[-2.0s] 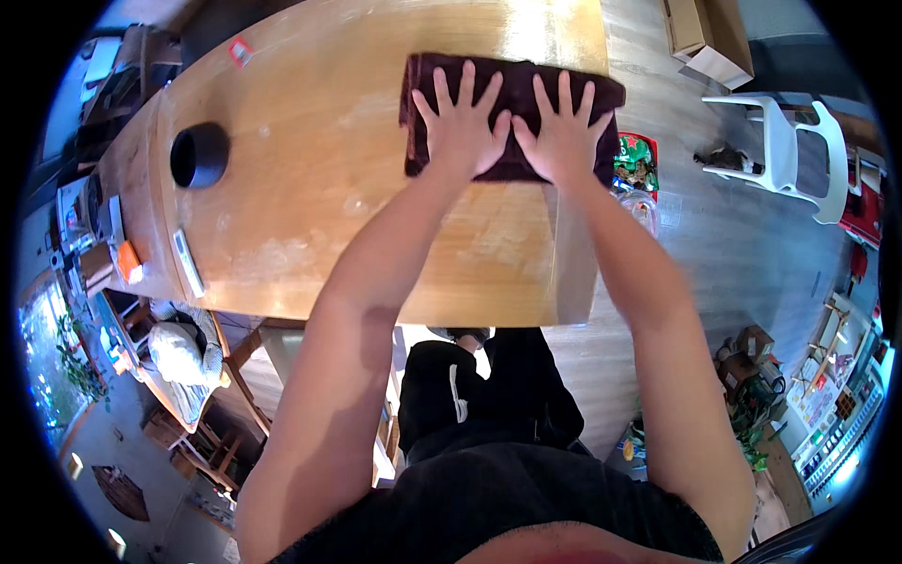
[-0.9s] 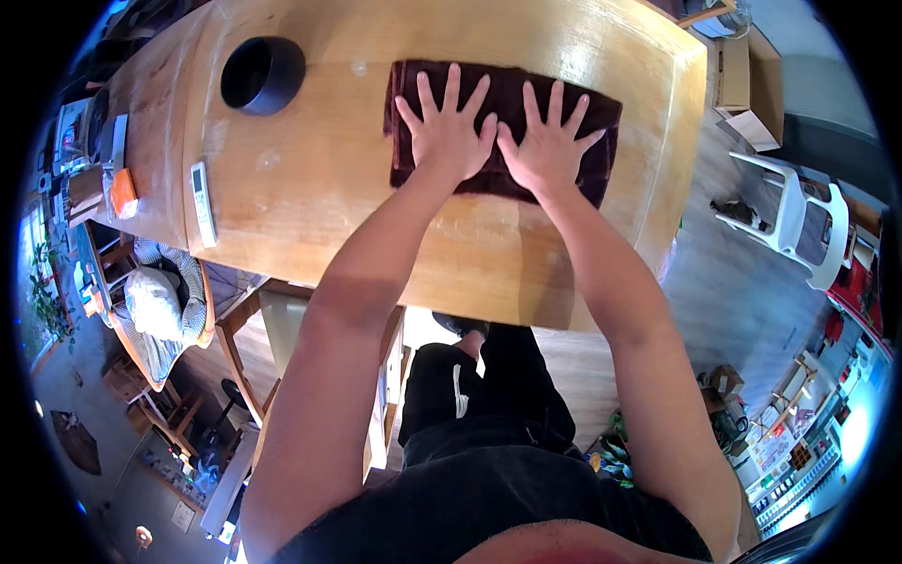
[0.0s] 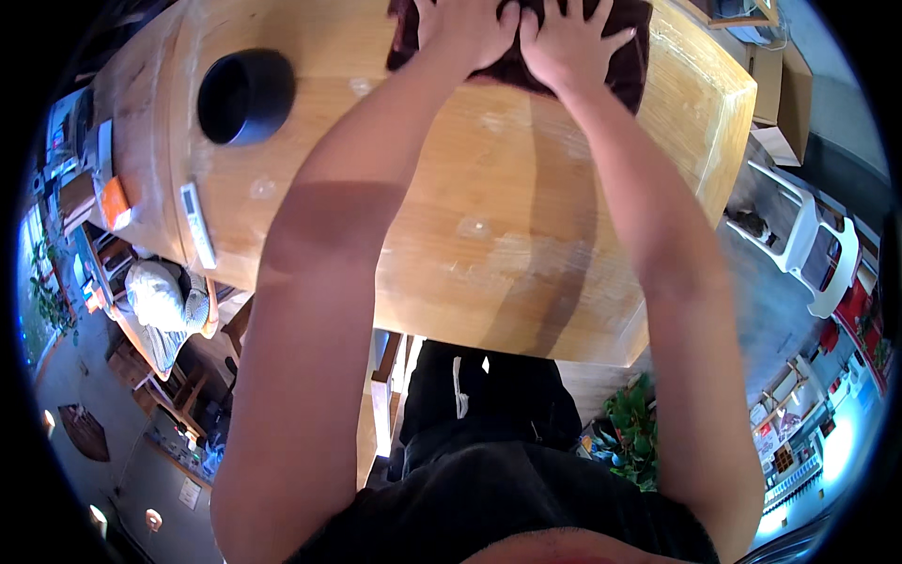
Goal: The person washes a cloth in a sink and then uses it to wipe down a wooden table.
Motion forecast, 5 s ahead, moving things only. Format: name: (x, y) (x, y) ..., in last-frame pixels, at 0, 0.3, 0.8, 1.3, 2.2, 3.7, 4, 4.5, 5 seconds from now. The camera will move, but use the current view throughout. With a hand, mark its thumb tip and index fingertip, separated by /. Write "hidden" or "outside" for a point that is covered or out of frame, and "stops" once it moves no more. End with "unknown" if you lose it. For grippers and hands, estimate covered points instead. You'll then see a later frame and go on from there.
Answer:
dark maroon cloth: (519, 35) (449, 184) (429, 284) (400, 177) (432, 169) (412, 178) (399, 178) stops
black bowl: (245, 96) (245, 96) (245, 96) (245, 96) (233, 89) (126, 141) stops
white remote control: (197, 226) (197, 226) (197, 226) (197, 226) (197, 226) (145, 200) (139, 208) stops
small red lighter: outside outside outside outside outside outside outside outside (240, 118)
left hand: (512, 3)/outside (437, 181)/(429, 137) (419, 293)/(407, 260) unknown
right hand: (528, 11)/outside (452, 186)/(463, 142) (435, 288)/(440, 255) (404, 181)/(403, 133) (448, 169)/(448, 121) (410, 175)/(441, 130) (382, 182)/(426, 131) unknown

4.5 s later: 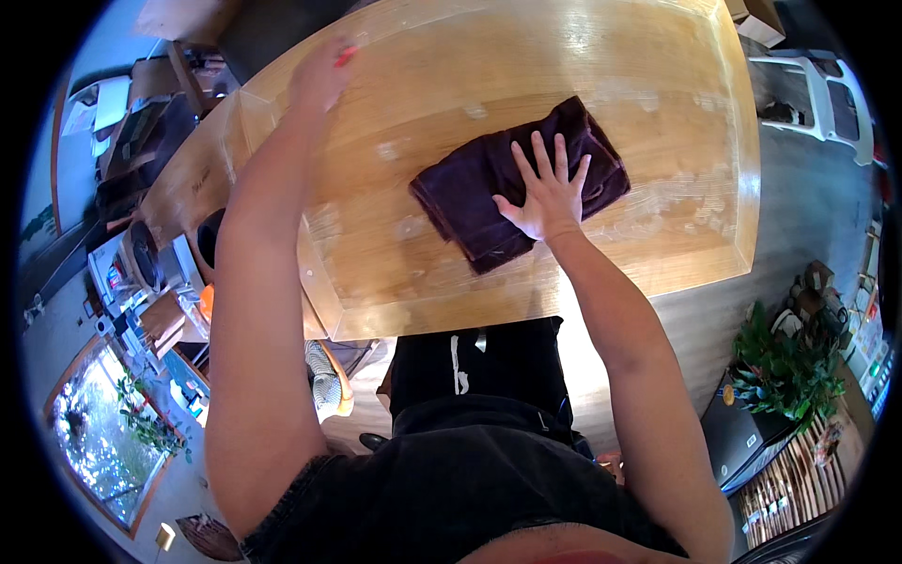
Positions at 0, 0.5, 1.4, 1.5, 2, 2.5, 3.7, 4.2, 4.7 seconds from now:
dark maroon cloth: (516, 185) (516, 184) (514, 178) (518, 177) (518, 177) hidden (492, 292) (468, 257) (411, 67)
small red lighter: (344, 56) (353, 180) (465, 197) (466, 194) (451, 208) (264, 208) (251, 226) stops
left hand: (341, 66)/(339, 40) (370, 165)/(367, 145) (452, 202)/(450, 183) (455, 197)/(451, 176) (447, 225)/(444, 198) (273, 211)/(253, 200) (490, 320)/(462, 281) (464, 262)/(438, 232) (392, 51)/(377, 27)

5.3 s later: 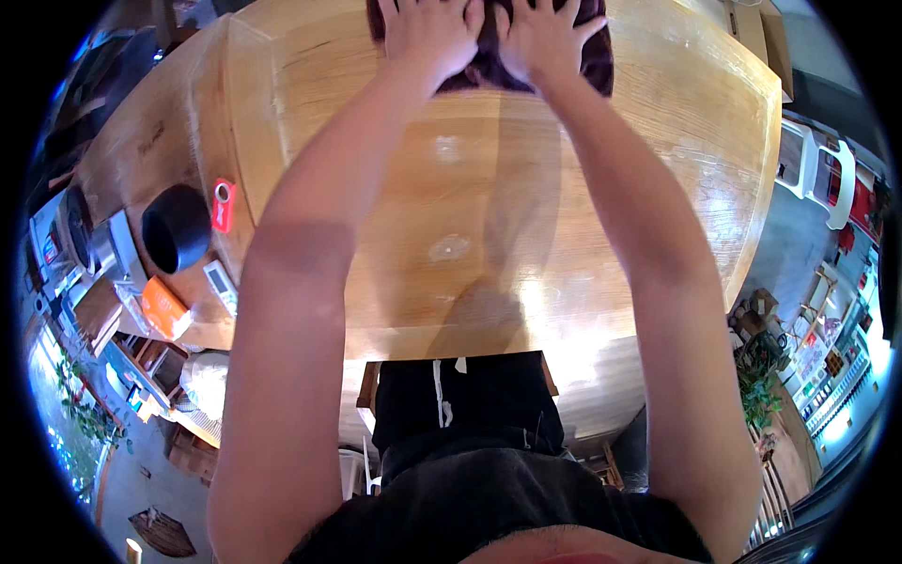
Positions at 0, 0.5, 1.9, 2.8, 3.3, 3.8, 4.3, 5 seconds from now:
dark maroon cloth: (490, 35) (406, 285) (343, 49) (403, 309) (610, 289) (690, 286) (711, 237) (693, 38)
left hand: (478, 5)/outside (392, 294)/(374, 263) (290, 8)/outside (383, 325)/(357, 304) (590, 309)/(584, 278) (679, 316)/(708, 291) (645, 229)/(648, 189) (602, 228)/(570, 194)
right hand: (497, 10)/outside (407, 293)/(398, 256) (317, 5)/outside (403, 339)/(382, 311) (607, 312)/(617, 282) (683, 300)/(701, 296) (737, 216)/(729, 211) outside/(676, 14)

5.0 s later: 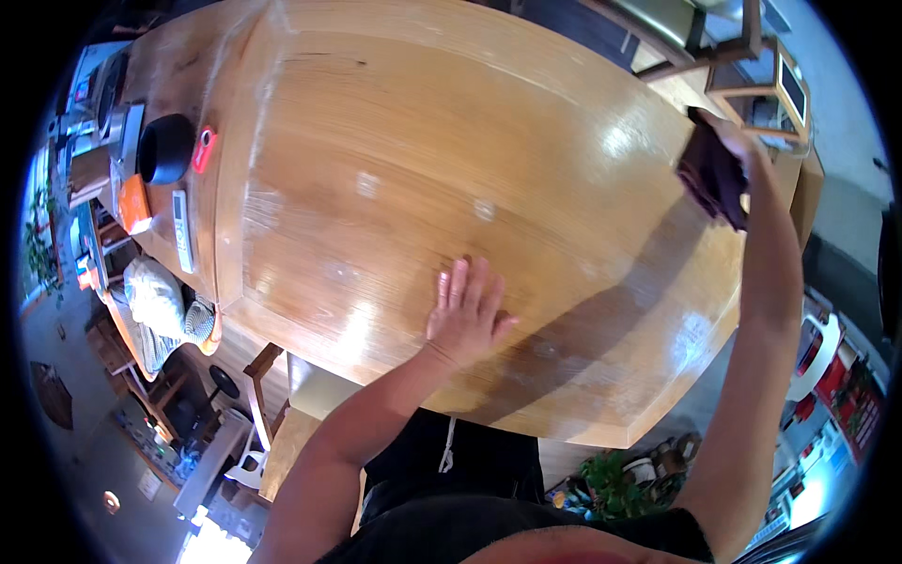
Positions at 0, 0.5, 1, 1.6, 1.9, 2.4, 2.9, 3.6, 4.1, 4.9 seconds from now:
dark maroon cloth: (715, 169) (454, 10) (342, 218) (555, 388) (560, 381) (341, 314) (623, 390) (447, 346) (288, 276) (430, 333)
left hand: (516, 314)/(496, 269) (553, 322)/(551, 282) (543, 407)/(543, 384) (428, 452)/(401, 442) (427, 435)/(398, 422) (422, 444)/(388, 428) (424, 442)/(392, 425) (428, 434)/(400, 417) (431, 440)/(405, 422) (428, 436)/(397, 423)
right hand: (710, 114)/(710, 140) outside (315, 274)/(303, 242) (539, 419)/(523, 401) (550, 397)/(548, 375) (334, 321)/(311, 300) (621, 403)/(613, 383) (444, 356)/(416, 327) (293, 305)/(254, 266) (438, 367)/(399, 341)

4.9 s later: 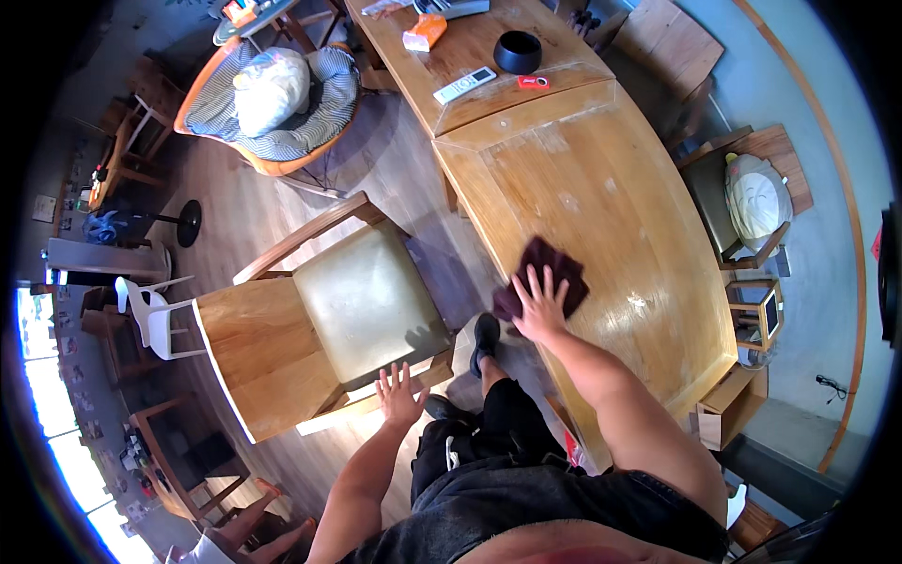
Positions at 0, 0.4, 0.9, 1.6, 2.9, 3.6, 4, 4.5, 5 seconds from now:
dark maroon cloth: (541, 283) (583, 387) (596, 357) (601, 359) (547, 273) (488, 172) (455, 118) (486, 209) (452, 130)
black bowl: (517, 52) (517, 52) (517, 52) (517, 52) (517, 52) (517, 52) (518, 53) (513, 51) (505, 21)
white remote control: (464, 85) (464, 85) (464, 85) (464, 85) (467, 91) (443, 53) stops
left hand: (427, 390)/(402, 364) (373, 440)/(355, 424) (389, 409)/(374, 397) (380, 303)/(369, 297) (454, 121)/(455, 97) (425, 75)/(440, 50) (506, 72)/(533, 37) (503, 61)/(538, 36) (512, 50)/(537, 30)
right hand: (514, 318)/(515, 276) (559, 402)/(582, 370) (599, 343)/(627, 334) (589, 353)/(623, 329) (517, 258)/(562, 253) (472, 160)/(507, 167) (433, 108)/(456, 107) (487, 209)/(511, 226) (407, 120)/(450, 115)

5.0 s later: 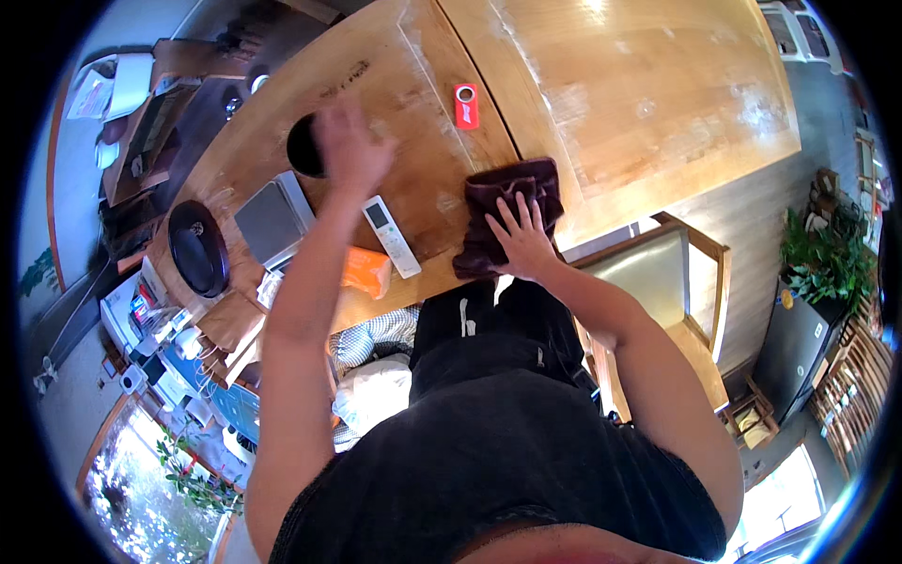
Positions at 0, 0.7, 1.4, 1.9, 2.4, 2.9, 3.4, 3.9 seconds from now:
dark maroon cloth: (509, 214) (437, 53) (476, 206) (624, 160) (491, 13) (417, 10) (606, 142) (582, 190)
small red lighter: (467, 106) (390, 222) (423, 279) (440, 161) (435, 169) stops
left hand: (382, 133)/(341, 96) (413, 239)/(375, 214) (442, 296)/(410, 266) (454, 186)/(438, 150) (463, 321)/(452, 296) (463, 379)/(450, 369) (505, 386)/(492, 381) (430, 388)/(418, 378)
right hand: (496, 269)/(487, 216) (408, 76)/(424, 26) (488, 259)/(456, 225) (606, 170)/(630, 139) (463, 21)/outside (412, 29)/outside (587, 159)/(604, 126) (586, 224)/(566, 194)

